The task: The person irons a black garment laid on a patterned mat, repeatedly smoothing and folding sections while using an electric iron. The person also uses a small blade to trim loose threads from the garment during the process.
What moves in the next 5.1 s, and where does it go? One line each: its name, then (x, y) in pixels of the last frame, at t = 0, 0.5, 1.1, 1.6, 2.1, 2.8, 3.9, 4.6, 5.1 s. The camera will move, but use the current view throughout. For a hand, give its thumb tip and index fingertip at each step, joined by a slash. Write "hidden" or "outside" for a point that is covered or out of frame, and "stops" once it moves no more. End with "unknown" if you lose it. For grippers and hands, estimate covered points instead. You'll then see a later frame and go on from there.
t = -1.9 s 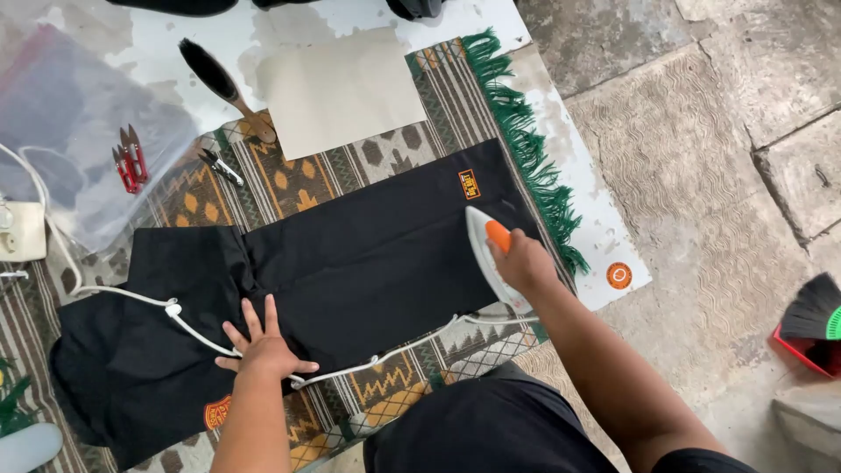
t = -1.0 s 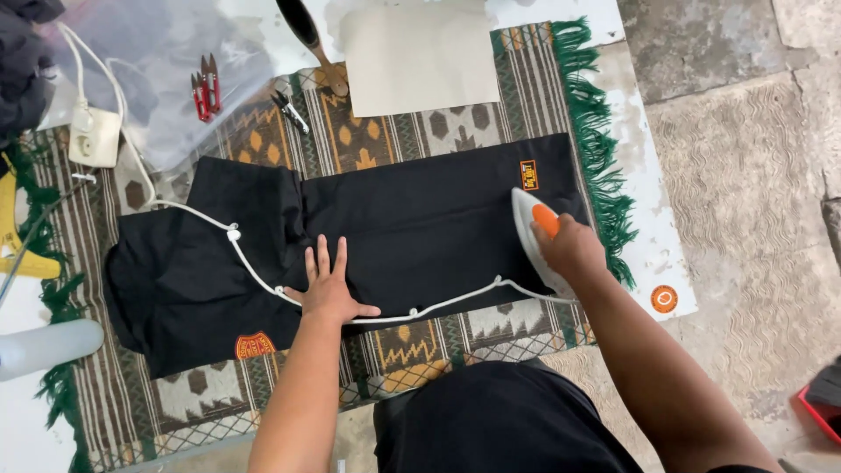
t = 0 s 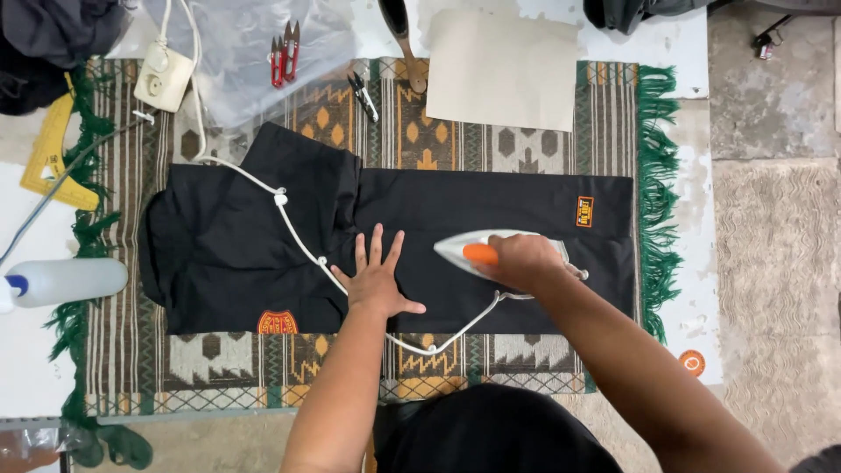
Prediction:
white and orange electric iron: (497, 256) (566, 276) (584, 303) (584, 303) (584, 303) (579, 284) (575, 277) (548, 273) (552, 283)
left hand: (421, 312)/(401, 234) (495, 300)/(484, 256) (510, 318)/(498, 263) (508, 316)/(498, 261) (508, 315)/(498, 262) (499, 294)/(494, 253) (400, 319)/(396, 251) (358, 291)/(354, 247) (367, 285)/(352, 234)
right hand: (479, 273)/(500, 253) (566, 271)/(587, 275) (611, 252)/(611, 247) (618, 245)/(622, 239) (616, 239)/(624, 251) (581, 290)/(599, 288) (572, 286)/(598, 288) (543, 266)/(572, 277) (547, 288)/(571, 287)

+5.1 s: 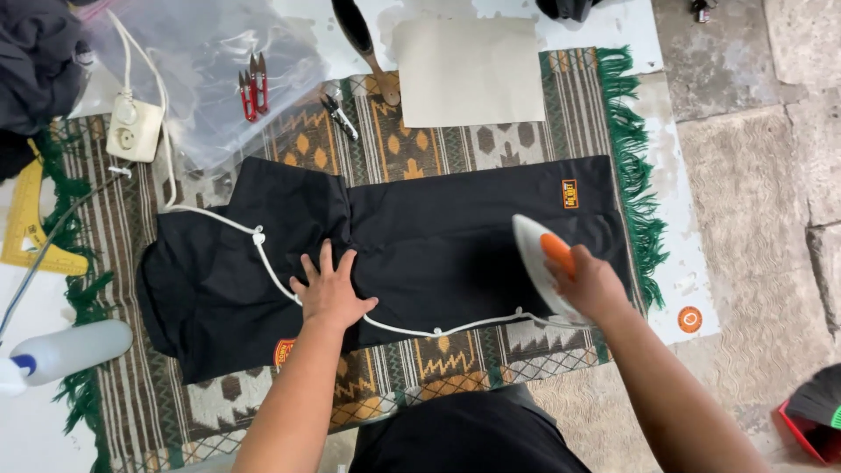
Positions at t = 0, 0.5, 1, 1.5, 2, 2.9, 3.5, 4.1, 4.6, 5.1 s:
white and orange electric iron: (551, 265) (482, 255) (449, 257) (534, 247) (497, 203) (482, 95) stops
knotted white iron cord: (289, 294) (342, 322) (298, 369) (311, 352) (323, 247) (328, 68) stops
left hand: (376, 301)/(352, 254) (317, 309)/(310, 303) (286, 323)/(265, 294) (296, 380)/(283, 342) (232, 217)/(234, 231) (386, 265)/(386, 246) (384, 255)/(379, 250) (371, 252)/(368, 248) (359, 282)/(342, 252) (340, 293)/(302, 274)
right hand: (548, 271)/(570, 266) (479, 270)/(503, 257) (445, 256)/(473, 249) (533, 229)/(554, 243) (516, 213)/(521, 206) (491, 133)/(493, 117) (607, 239)/(610, 224) (599, 220)/(609, 209) (616, 214)/(633, 206) (577, 286)/(590, 258)

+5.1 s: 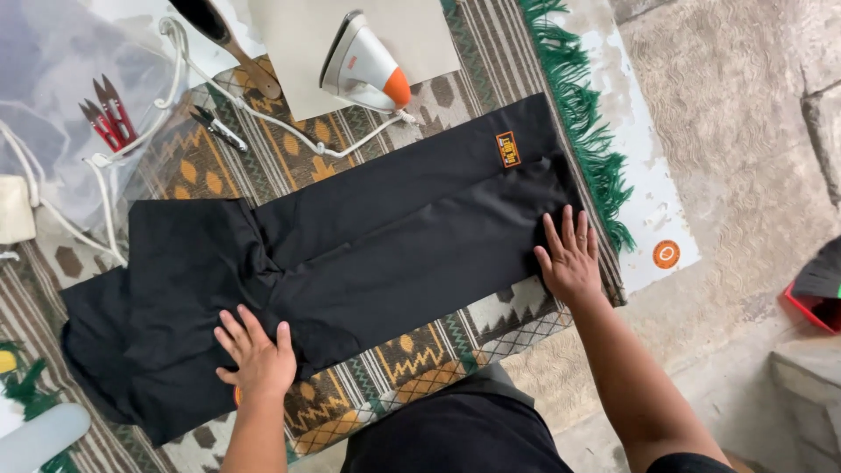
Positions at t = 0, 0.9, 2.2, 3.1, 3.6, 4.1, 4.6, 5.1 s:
black garment with orange patches: (322, 265) (337, 276) (323, 270) (319, 286) (338, 270) (343, 267) (348, 264) (353, 262)
left hand: (281, 321)/(238, 310) (181, 396)/(167, 393) (152, 276)/(142, 267) (199, 401)/(208, 385) (171, 355)/(193, 358) (205, 335)/(215, 345) (202, 344)/(222, 352) (167, 351)/(193, 347)
right hand: (536, 249)/(547, 215) (320, 347)/(314, 324) (263, 224)/(267, 211) (318, 270)/(304, 257) (326, 266)/(327, 258) (319, 278)/(331, 274) (331, 286)/(360, 244) (302, 316)/(296, 295)

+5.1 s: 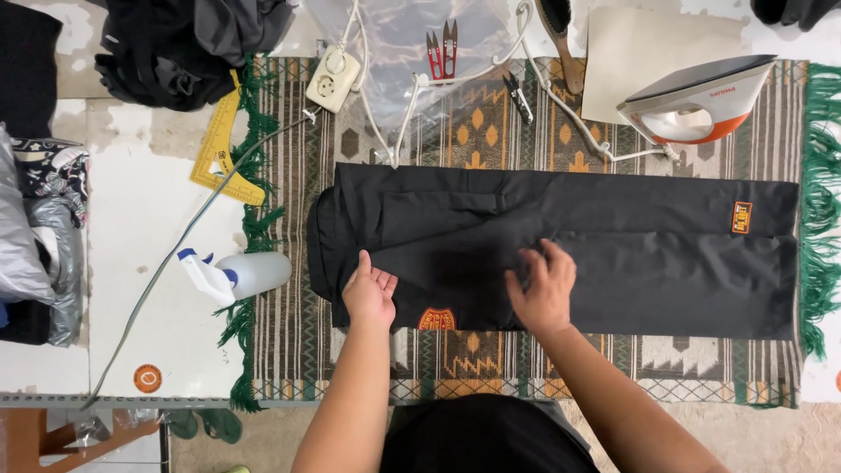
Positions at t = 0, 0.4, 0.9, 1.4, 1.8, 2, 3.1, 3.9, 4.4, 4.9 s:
white and orange electric iron: (694, 101) (694, 101) (694, 101) (694, 101) (694, 101) (694, 101) (698, 99) (504, 256) (546, 207) (496, 273)
left hand: (363, 252)/(371, 260) (374, 248)/(368, 257) (383, 251)/(383, 249) (445, 274)/(440, 240) (413, 280)/(408, 244) (408, 277)/(392, 237) (525, 280)/(515, 231) (457, 297)/(410, 244) (442, 283)/(402, 247) (419, 281)/(393, 246)
right hand: (510, 273)/(524, 251) (476, 316)/(463, 287) (475, 333)/(466, 296) (459, 301)/(465, 241) (465, 298)/(479, 233) (478, 288)/(489, 225) (695, 124)/(713, 117) (486, 279)/(499, 251) (531, 218)/(556, 201) (503, 304)/(514, 277)

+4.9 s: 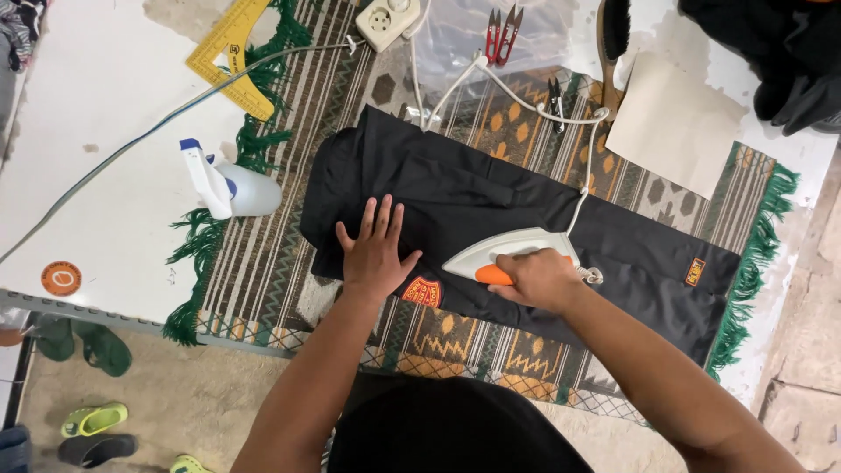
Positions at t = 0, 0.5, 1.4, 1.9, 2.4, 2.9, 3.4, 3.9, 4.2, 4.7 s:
white and orange electric iron: (510, 260) (531, 268) (603, 261) (632, 284) (640, 293) (604, 276) (595, 283) (564, 284) (528, 279) (460, 260)
left hand: (416, 250)/(400, 207) (464, 298)/(448, 246) (491, 338)/(486, 339) (530, 331)/(533, 323) (495, 384)/(469, 393) (466, 280)/(462, 268) (464, 277)/(466, 279) (410, 379)/(392, 394) (424, 307)/(431, 280) (400, 245)/(392, 207)
right hand: (493, 293)/(508, 270) (518, 295)/(537, 273) (577, 264)/(600, 260) (587, 280)/(607, 273) (593, 283)/(613, 275) (572, 273)/(591, 269) (572, 277)/(591, 273) (552, 272)/(570, 273) (533, 269)/(553, 265) (464, 266)/(489, 251)

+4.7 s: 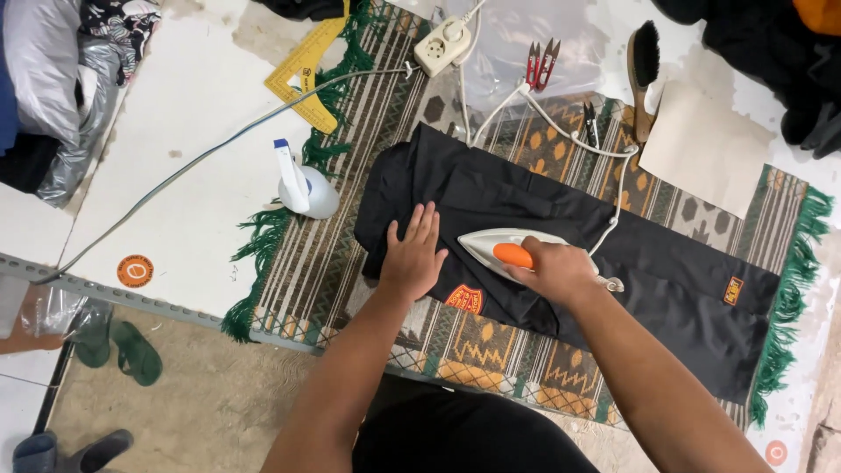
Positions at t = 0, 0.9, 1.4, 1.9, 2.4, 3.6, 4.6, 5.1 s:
white and orange electric iron: (515, 255) (516, 231) (506, 253) (507, 255) (523, 236) (554, 208) (534, 208) (532, 209)
left hand: (445, 249)/(438, 214) (446, 245)/(440, 217) (390, 266)/(408, 239) (427, 298)/(424, 264) (383, 176)/(377, 187) (401, 173)/(399, 185) stops
right hand: (508, 271)/(531, 258) (507, 223)/(535, 223) (492, 279)/(511, 259) (496, 281)/(514, 258) (529, 250)/(548, 243) (566, 208)/(579, 215) (542, 208)/(557, 212) (538, 210)/(552, 214)

